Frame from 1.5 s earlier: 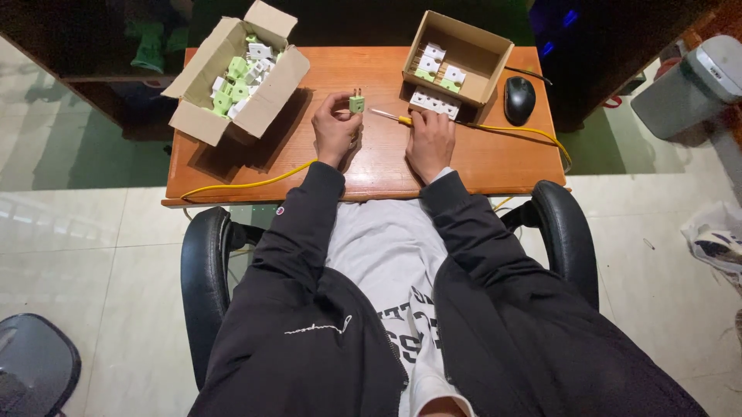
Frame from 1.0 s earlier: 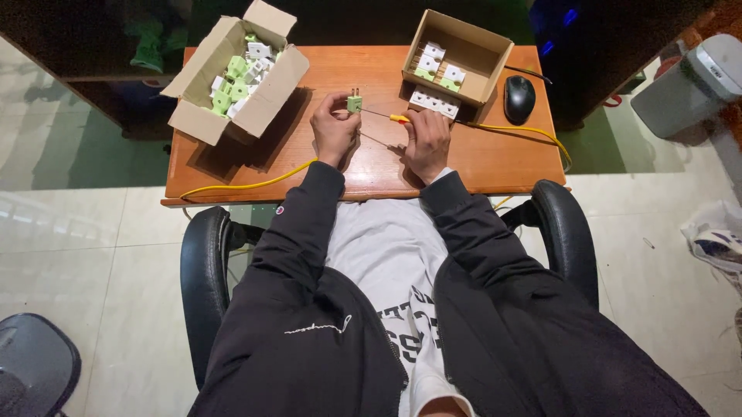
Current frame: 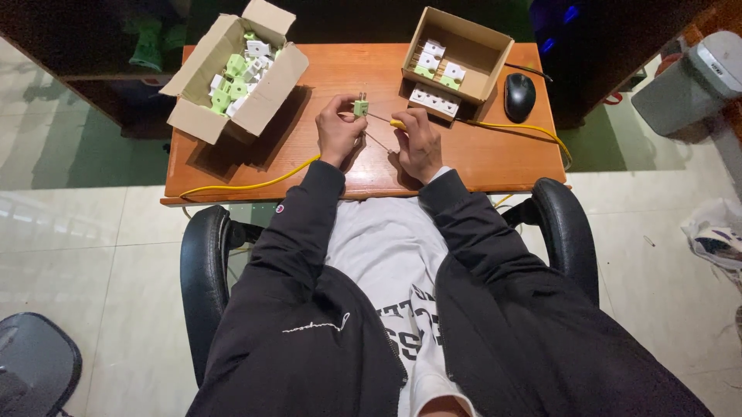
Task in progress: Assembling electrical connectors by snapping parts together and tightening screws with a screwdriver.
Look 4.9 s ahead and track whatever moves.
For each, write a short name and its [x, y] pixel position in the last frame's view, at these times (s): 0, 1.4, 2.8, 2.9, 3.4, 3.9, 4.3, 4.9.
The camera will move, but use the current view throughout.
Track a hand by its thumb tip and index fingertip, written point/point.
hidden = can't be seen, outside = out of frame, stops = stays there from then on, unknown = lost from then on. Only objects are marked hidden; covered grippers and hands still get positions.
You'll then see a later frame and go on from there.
right hand: [396, 127]/[393, 114] [392, 126]/[407, 123] stops

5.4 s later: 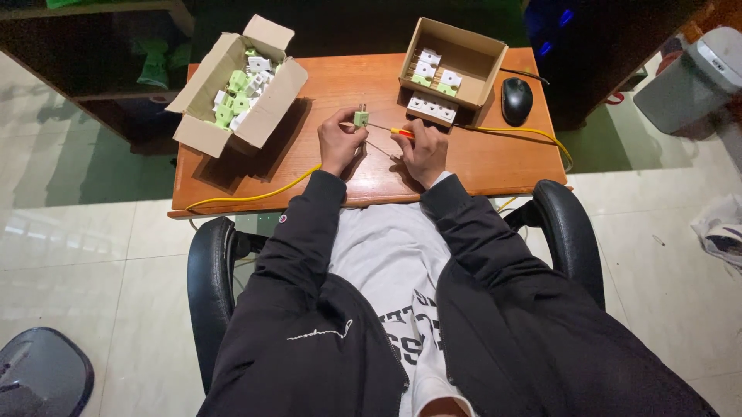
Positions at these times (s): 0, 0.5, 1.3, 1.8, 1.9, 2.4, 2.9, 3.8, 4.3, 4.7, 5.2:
green two-pin plug: [362, 118] [361, 118] [362, 118] [363, 118] [363, 119] [363, 119] [361, 119] [359, 119] [358, 119] [358, 118] [346, 110]
yellow and orange screwdriver: [397, 131] [396, 132] [396, 131] [394, 131] [392, 133] [393, 131] [392, 131] [396, 128] [393, 129] [392, 131] [378, 119]
left hand: [365, 130]/[361, 107] [366, 131]/[361, 109] [366, 131]/[362, 110] [368, 131]/[362, 110] [367, 131]/[363, 112] [368, 131]/[363, 112] [366, 131]/[361, 112] [364, 132]/[358, 114] [362, 133]/[356, 116] [363, 131]/[357, 115] [350, 120]/[340, 101]
right hand: [391, 135]/[406, 130] [388, 137]/[403, 131] [390, 134]/[405, 131] [388, 135]/[396, 128] [386, 138]/[395, 135] [387, 136]/[397, 130] [387, 134]/[396, 130] [388, 127]/[403, 126] [385, 133]/[399, 129] [383, 134]/[399, 129] [374, 133]/[373, 124]

